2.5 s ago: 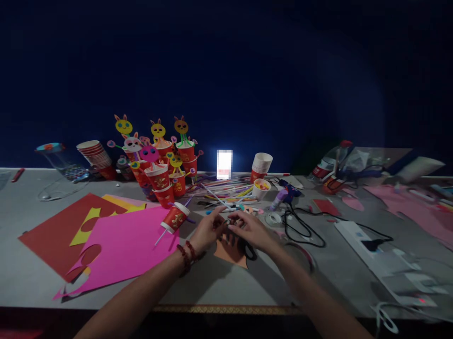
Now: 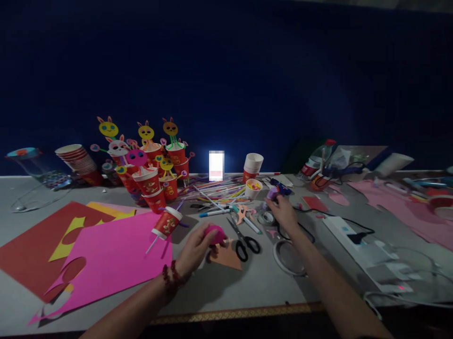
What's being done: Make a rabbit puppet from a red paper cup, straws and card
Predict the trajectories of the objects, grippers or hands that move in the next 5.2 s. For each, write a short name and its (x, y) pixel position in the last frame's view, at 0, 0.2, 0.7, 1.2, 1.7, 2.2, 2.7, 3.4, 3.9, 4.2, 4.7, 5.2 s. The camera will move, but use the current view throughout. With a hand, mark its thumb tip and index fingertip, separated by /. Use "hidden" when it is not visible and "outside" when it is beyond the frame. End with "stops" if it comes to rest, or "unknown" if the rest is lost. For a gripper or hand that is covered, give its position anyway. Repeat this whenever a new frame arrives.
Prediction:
purple glue stick: (273, 193) (248, 205) (235, 243) (234, 220) (236, 225) (238, 225) (234, 238) (234, 238) (234, 240) (237, 234) (238, 231) (239, 230)
purple glue stick cap: (266, 202) (236, 203) (206, 255) (203, 219) (202, 221) stops
pink card rabbit face: (215, 234) (225, 243) (202, 284) (207, 250) (210, 224) (215, 229) (219, 233) (220, 234) stops
left hand: (216, 230)/(223, 234) (224, 245)/(230, 248) (209, 276)/(203, 285) (207, 228)/(205, 233) (212, 222)/(212, 230) (218, 229)/(221, 226) (218, 237)/(225, 228) (220, 236)/(227, 232) stops
right hand: (267, 196)/(271, 199) (248, 217)/(248, 213) (240, 251)/(239, 244) (232, 224)/(231, 218) (237, 220)/(231, 217) (237, 228)/(234, 219) (232, 243)/(226, 233) (230, 242)/(225, 234) (230, 243)/(225, 235) (233, 236)/(230, 233) stops

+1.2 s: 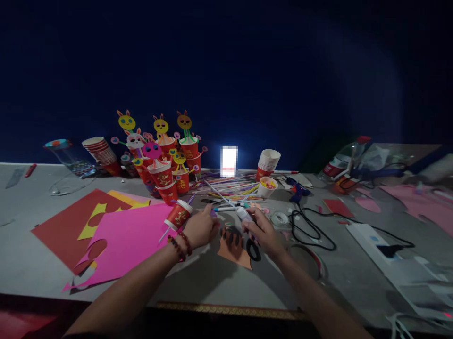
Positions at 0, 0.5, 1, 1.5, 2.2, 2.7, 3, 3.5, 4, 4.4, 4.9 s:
purple glue stick: (246, 218) (247, 223) (250, 223) (245, 234) (245, 234) (244, 236) (247, 231) (249, 228) stops
pink card rabbit face: (217, 245) (220, 220) (226, 225) (229, 230) (230, 231) (230, 232) (233, 229) stops
left hand: (217, 224)/(215, 228) (223, 218)/(222, 226) (228, 226)/(231, 223) (228, 234)/(235, 225) (231, 233)/(238, 229) stops
right hand: (244, 222)/(242, 216) (249, 219)/(243, 214) (248, 227)/(246, 217) (243, 241)/(237, 231) (241, 240)/(236, 231) (241, 241)/(236, 233) (245, 235)/(241, 231) (245, 233)/(243, 231) (246, 233)/(243, 230) stops

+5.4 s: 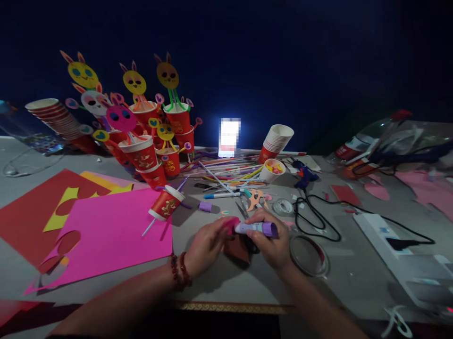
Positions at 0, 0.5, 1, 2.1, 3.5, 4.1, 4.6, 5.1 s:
purple glue stick: (256, 229) (257, 228) (253, 227) (255, 229) (263, 222) (243, 211) (225, 212) (221, 214)
pink card rabbit face: (231, 226) (232, 227) (231, 225) (231, 227) (228, 224) (201, 196) stops
left hand: (229, 230)/(238, 222) (231, 231)/(239, 222) (231, 232)/(239, 222) (231, 234)/(240, 226) (227, 228)/(232, 219) (201, 199)/(203, 195) (199, 197)/(200, 193) (202, 199)/(206, 196)
right hand: (250, 227)/(249, 227) (251, 228)/(249, 226) (249, 226)/(249, 224) (250, 228)/(249, 226) (260, 218)/(260, 216) (240, 214)/(240, 207) (228, 216)/(228, 211) (220, 215)/(219, 210)

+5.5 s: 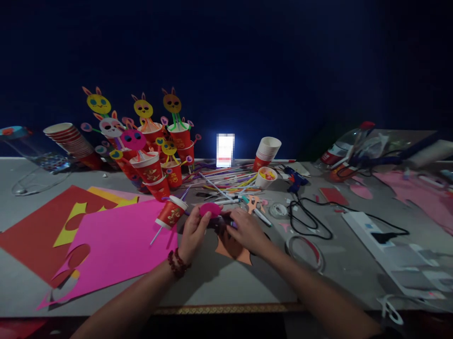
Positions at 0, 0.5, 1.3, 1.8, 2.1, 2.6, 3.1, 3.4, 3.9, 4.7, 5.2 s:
purple glue stick: (230, 221) (288, 182) stops
purple glue stick cap: (240, 204) (276, 191) stops
pink card rabbit face: (210, 210) (206, 206) (211, 213) (205, 209) (208, 212) (210, 214) (218, 214) (220, 218) (223, 224) (231, 235) (230, 235)
small card rabbit ear: (225, 223) (225, 223) (225, 223) (224, 221) (224, 220) (224, 219) (221, 221) (226, 222) (237, 211) (231, 221) (230, 221)
left hand: (211, 213)/(214, 207) (206, 209)/(209, 205) (212, 213)/(213, 212) (206, 211)/(206, 209) (210, 212)/(209, 210) (211, 214)/(209, 215) (209, 215)/(216, 215) (216, 221)/(219, 212) (222, 224)/(217, 222) (232, 234)/(227, 234) (233, 234)/(226, 233)
right hand: (228, 223)/(222, 219) (273, 191)/(277, 186) (280, 197)/(284, 195) (232, 220)/(232, 222) (235, 222)/(232, 223) (231, 223)/(227, 218) (227, 221)/(229, 222) (231, 224)/(233, 224) (240, 212)/(245, 212) (232, 220)/(234, 220) (231, 221)/(232, 219)

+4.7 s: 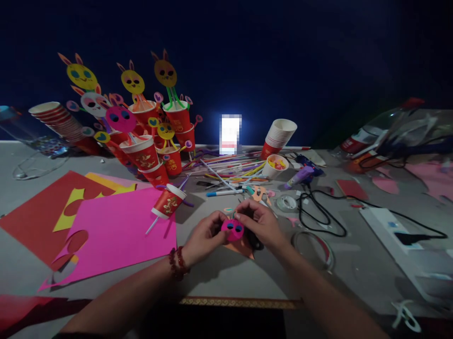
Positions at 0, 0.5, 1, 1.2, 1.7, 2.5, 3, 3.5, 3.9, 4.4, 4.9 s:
pink card rabbit face: (232, 230) (232, 229) (231, 229) (231, 229) (231, 228) (213, 216) (217, 218) (224, 224) stops
small card rabbit ear: (233, 215) (233, 214) (232, 214) (232, 214) (230, 214) (208, 201) (214, 203) (221, 210) stops
left hand: (234, 230)/(228, 228) (235, 229)/(227, 226) (235, 229)/(227, 227) (235, 229)/(227, 227) (234, 228)/(227, 227) (213, 214)/(207, 213) (218, 216)/(211, 215) (224, 222)/(217, 221) stops
right hand: (235, 214)/(236, 213) (234, 215)/(234, 212) (232, 220)/(232, 209) (232, 220)/(232, 208) (232, 220)/(233, 209) (234, 209)/(229, 207) (238, 214)/(228, 212) (233, 210)/(237, 209) (232, 212)/(236, 211) (232, 212)/(236, 211) (231, 215)/(234, 206)

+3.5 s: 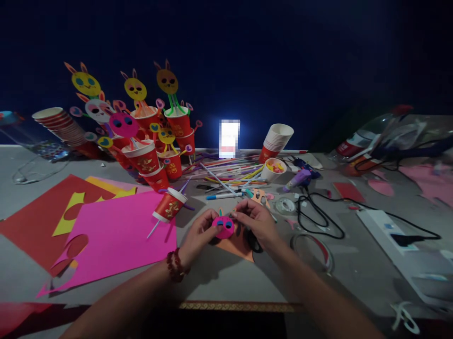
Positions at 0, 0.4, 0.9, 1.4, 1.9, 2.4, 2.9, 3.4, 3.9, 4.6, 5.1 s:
pink card rabbit face: (224, 227) (225, 227) (225, 227) (225, 227) (225, 227) (225, 227) (225, 227) (226, 227) (223, 223) (235, 207) (236, 208)
small card rabbit ear: (221, 213) (222, 213) (222, 213) (222, 213) (223, 213) (222, 213) (222, 213) (223, 213) (218, 210) (235, 192) (238, 194)
small card rabbit ear: (231, 215) (232, 215) (232, 215) (231, 215) (231, 214) (232, 214) (232, 214) (233, 215) (228, 210) (244, 196) (246, 198)
left hand: (224, 225)/(216, 225) (226, 225)/(216, 226) (226, 225)/(216, 226) (226, 224)/(216, 225) (228, 225)/(217, 226) (228, 225)/(218, 227) (227, 225)/(219, 225) (228, 226)/(220, 226) (222, 221)/(216, 222) (208, 209)/(204, 228) (176, 205)/(151, 176)
right hand: (232, 213)/(237, 212) (232, 215)/(235, 214) (232, 215)/(235, 214) (230, 218)/(233, 209) (230, 219)/(233, 208) (230, 219)/(234, 210) (236, 218)/(233, 208) (236, 217)/(232, 210) (233, 216)/(233, 218) (240, 208)/(243, 210) (243, 210)/(245, 210)

